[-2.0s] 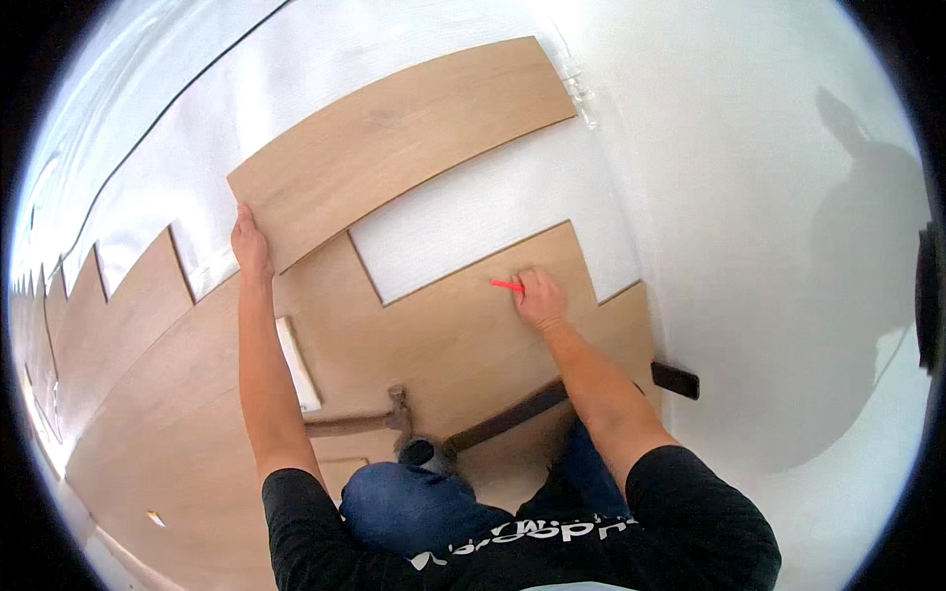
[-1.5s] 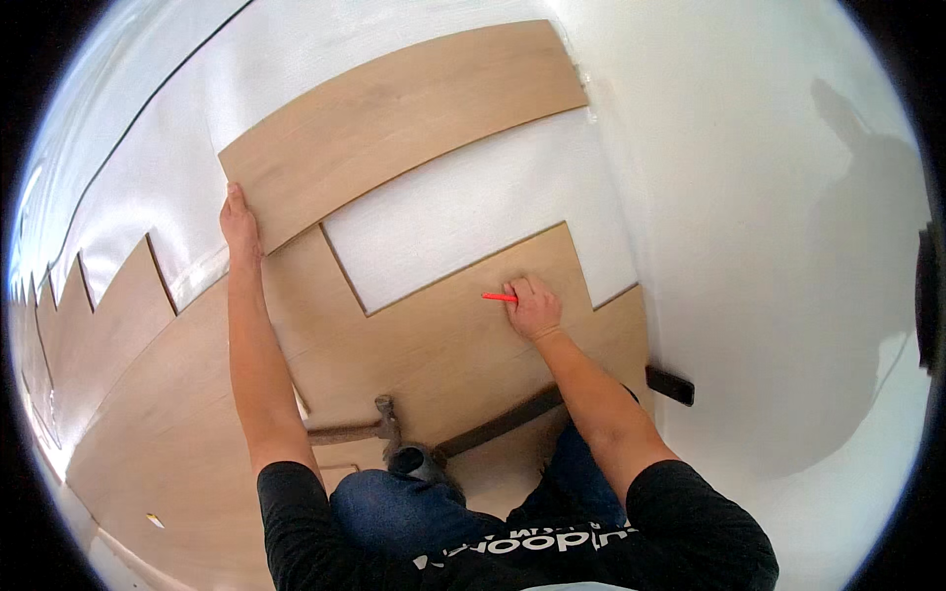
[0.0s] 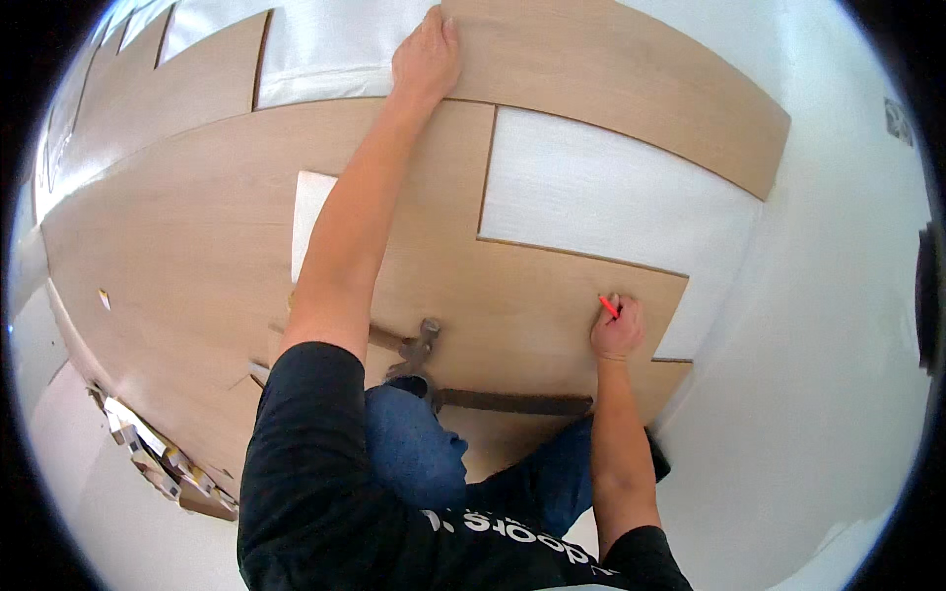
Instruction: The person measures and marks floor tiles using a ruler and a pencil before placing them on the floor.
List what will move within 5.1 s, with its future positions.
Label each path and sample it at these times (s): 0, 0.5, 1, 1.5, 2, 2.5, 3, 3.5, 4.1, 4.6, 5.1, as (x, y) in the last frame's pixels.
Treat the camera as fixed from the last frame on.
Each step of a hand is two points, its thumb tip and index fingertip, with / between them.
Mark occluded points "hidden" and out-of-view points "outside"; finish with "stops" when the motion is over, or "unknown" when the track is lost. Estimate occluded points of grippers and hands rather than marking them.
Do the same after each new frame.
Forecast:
short wooden floor plank: (643, 77) (625, 70) (611, 56) (614, 59) (609, 57) (610, 58) (610, 58) (613, 58) (579, 20) (309, 337) (464, 297)
red pencil: (609, 306) (619, 290) (559, 96) (556, 109) (555, 109) (555, 108) (556, 110) (560, 107) (634, 387) (669, 291) (644, 341)
white tapping block: (310, 222) (310, 222) (310, 222) (310, 222) (310, 222) (310, 222) (310, 222) (310, 222) (310, 222) (310, 222) (319, 201)
left hand: (454, 21)/(442, 17) (435, 36)/(421, 18) (450, 34)/(436, 21) (447, 35)/(437, 18) (448, 34)/(434, 17) (447, 33)/(434, 18) (452, 34)/(437, 16) (450, 30)/(438, 14) outside (311, 297)/(278, 256) (333, 243)/(293, 214)
right hand: (611, 295)/(615, 299) (615, 283)/(617, 283) (513, 88)/(517, 91) (510, 108)/(515, 104) (508, 107)/(514, 104) (509, 106)/(513, 104) (509, 105)/(516, 103) (512, 112)/(518, 112) (624, 349)/(620, 336) (634, 236)/(616, 221) (616, 309)/(604, 298)

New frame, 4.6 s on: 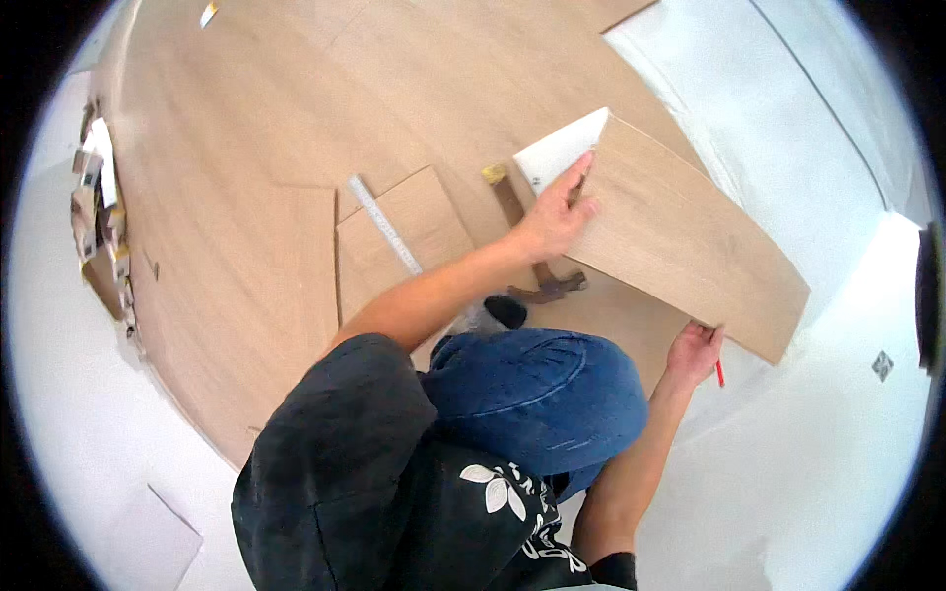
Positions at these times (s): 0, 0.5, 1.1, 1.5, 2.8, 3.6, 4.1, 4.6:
short wooden floor plank: (695, 244) (660, 284) (674, 252) (684, 271) stops
red pencil: (718, 366) (678, 390) (666, 309) (538, 291) (587, 378) stops
metal try square ruler: (387, 229) (387, 229) (402, 246) (455, 210) (615, 212) stops
claw hammer with wooden handle: (532, 251) (532, 251) (532, 251) (529, 236) (585, 331) stops
white tapping block: (559, 151) (592, 144) (516, 101) stops
left hand: (595, 201)/(588, 154) (575, 175)/(571, 131) (415, 305)/(403, 282) (440, 272)/(430, 249) (541, 238)/(552, 225) (550, 247)/(598, 221) stops
right hand: (722, 325)/(717, 311) (675, 360)/(672, 349) (656, 306)/(652, 306) (542, 287)/(550, 277) (594, 377)/(599, 366) stops

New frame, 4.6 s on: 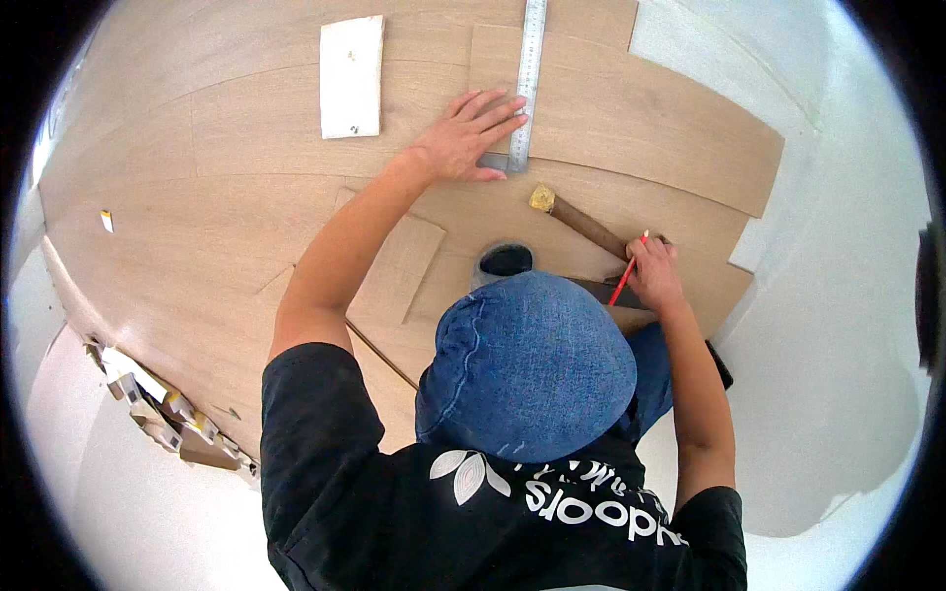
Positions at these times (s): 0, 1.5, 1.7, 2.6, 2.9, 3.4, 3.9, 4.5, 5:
short wooden floor plank: (639, 112) (639, 112) (639, 112) (606, 78) (540, 59) (420, 67) (460, 54) (462, 67) (206, 102)
long wooden floor plank: (384, 409) (384, 409) (384, 409) (384, 409) (384, 409) (384, 409) (337, 394) (357, 379) (300, 394)
red pencil: (628, 270) (578, 57) (570, 67) (642, 221) (643, 218) (632, 180) (616, 133) (659, 129) (623, 237)
metal try square ruler: (528, 92) (507, 77) (506, 82) (425, 68) (330, 86) (229, 161) stops
claw hammer with wooden handle: (596, 229) (590, 230) (590, 230) (591, 230) (574, 218) (524, 239) (524, 239) (524, 239) (614, 233)
left hand: (500, 173)/(524, 116) (500, 175)/(526, 117) (498, 174)/(528, 118) (442, 127)/(463, 67) (375, 136)/(376, 79) (283, 206)/(258, 194) (325, 317)/(299, 333) (303, 327)/(312, 329) (214, 335)/(230, 325)
right hand: (635, 268)/(633, 255) (566, 50)/(565, 40) (557, 68)/(557, 52) (627, 258)/(629, 230) (629, 251)/(635, 223) (637, 218)/(653, 193) (586, 126)/(602, 104) (620, 128)/(655, 111) (598, 250)/(606, 226)

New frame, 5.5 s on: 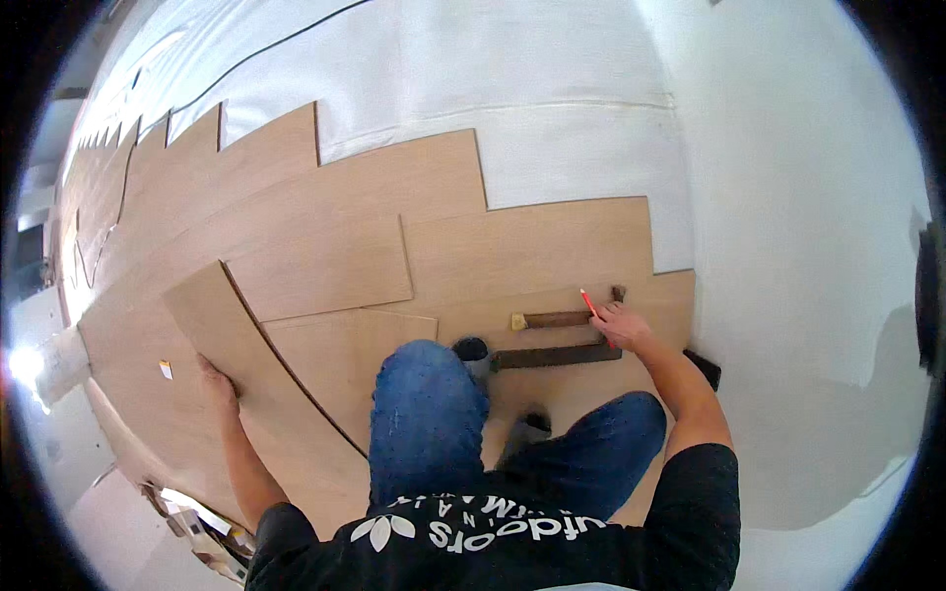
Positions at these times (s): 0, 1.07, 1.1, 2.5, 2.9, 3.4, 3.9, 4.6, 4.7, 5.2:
long wooden floor plank: (278, 406) (239, 507) (213, 446) (436, 151) (445, 152) (452, 151) (351, 149) (334, 181) (338, 185) (343, 186)
red pencil: (594, 312) (635, 365) (607, 389) (567, 209) (590, 206) (598, 209) (597, 240) (375, 120) (372, 126) (373, 128)
right hand: (603, 332)/(598, 323) (626, 352)/(596, 306) (585, 387)/(546, 328) (582, 179)/(569, 180) (602, 178)/(590, 179) (611, 181)/(599, 182) (599, 206)/(586, 211) (356, 128)/(358, 131) (354, 133)/(356, 136) (354, 139)/(361, 141)

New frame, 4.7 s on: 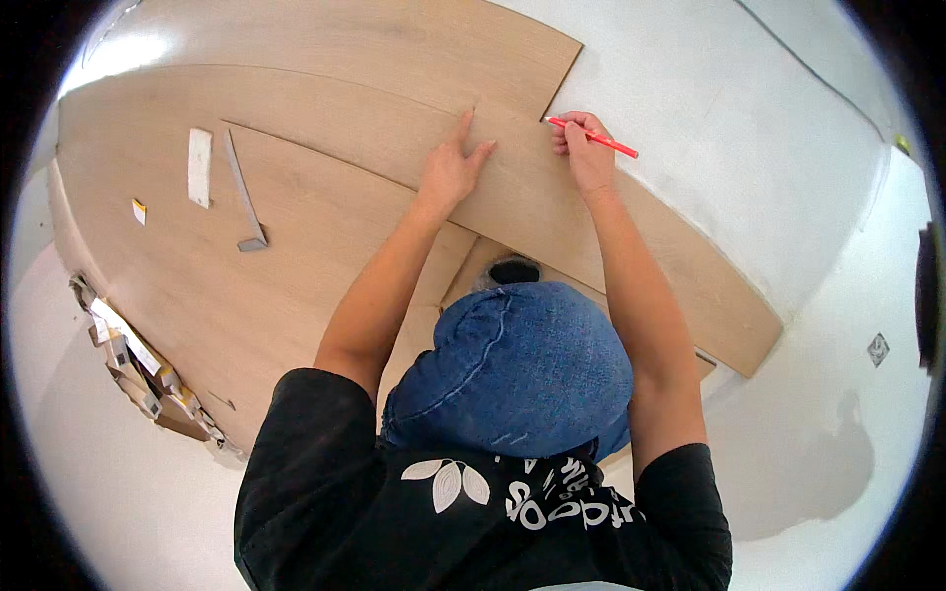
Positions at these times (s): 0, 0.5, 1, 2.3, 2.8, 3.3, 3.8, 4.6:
long wooden floor plank: (510, 192) (512, 193) (511, 194) (626, 227) (726, 123) (731, 115) (739, 116) (738, 102)
red pencil: (593, 136) (591, 137) (592, 139) (673, 346) (758, 225) (759, 213) (759, 212) (770, 228)
left hand: (490, 146)/(465, 117) (493, 148)/(467, 117) (491, 146)/(465, 113) (466, 115)/(442, 91) outside outside outside outside
right hand: (564, 122)/(559, 121) (558, 127)/(560, 131) (558, 128)/(559, 132) (679, 330)/(670, 324) (743, 205)/(740, 211) (751, 193)/(740, 193) (752, 192)/(740, 191) (765, 218)/(754, 214)

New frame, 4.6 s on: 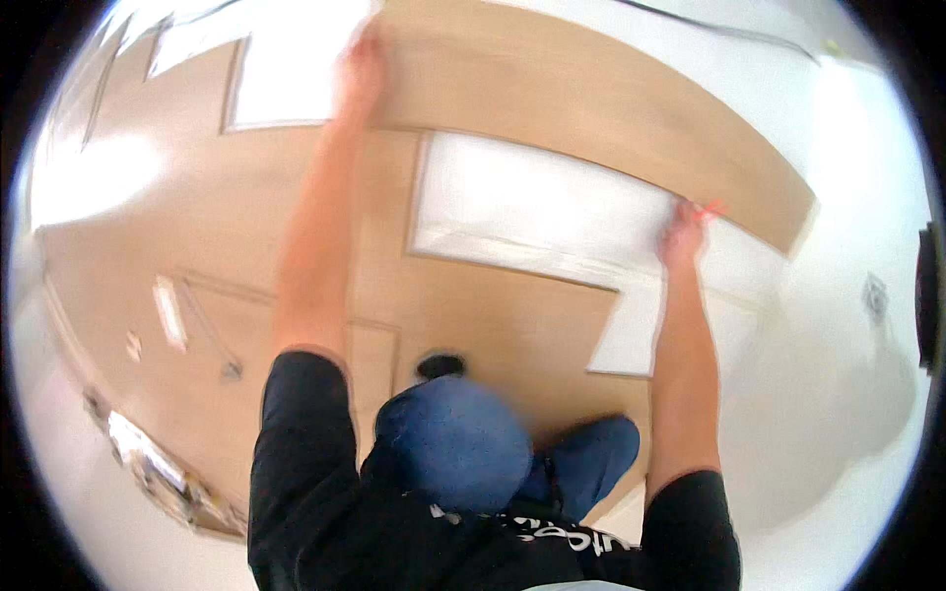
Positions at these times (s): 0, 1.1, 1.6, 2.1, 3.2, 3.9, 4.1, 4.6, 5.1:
long wooden floor plank: (613, 96) (619, 106) (605, 97) (601, 89) (603, 97) (604, 101) (606, 103) (597, 100) (571, 87)
red pencil: (707, 211) (689, 197) (694, 201) (699, 200) (632, 174) (633, 176) (636, 180) (649, 188) (469, 123)
left hand: (386, 46)/(377, 31) (344, 38)/(334, 28) (368, 37)/(356, 29) (370, 41)/(361, 32) (354, 34)/(353, 30) (352, 33)/(349, 27) (354, 34)/(352, 28) (368, 44)/(368, 36) (374, 56)/(366, 39)
right hand: (696, 204)/(684, 203) (674, 184)/(666, 195) (678, 190)/(670, 199) (683, 189)/(676, 199) (611, 153)/(605, 158) (605, 157)/(600, 163) (608, 161)/(604, 165) (622, 182)/(611, 179) (427, 120)/(431, 121)

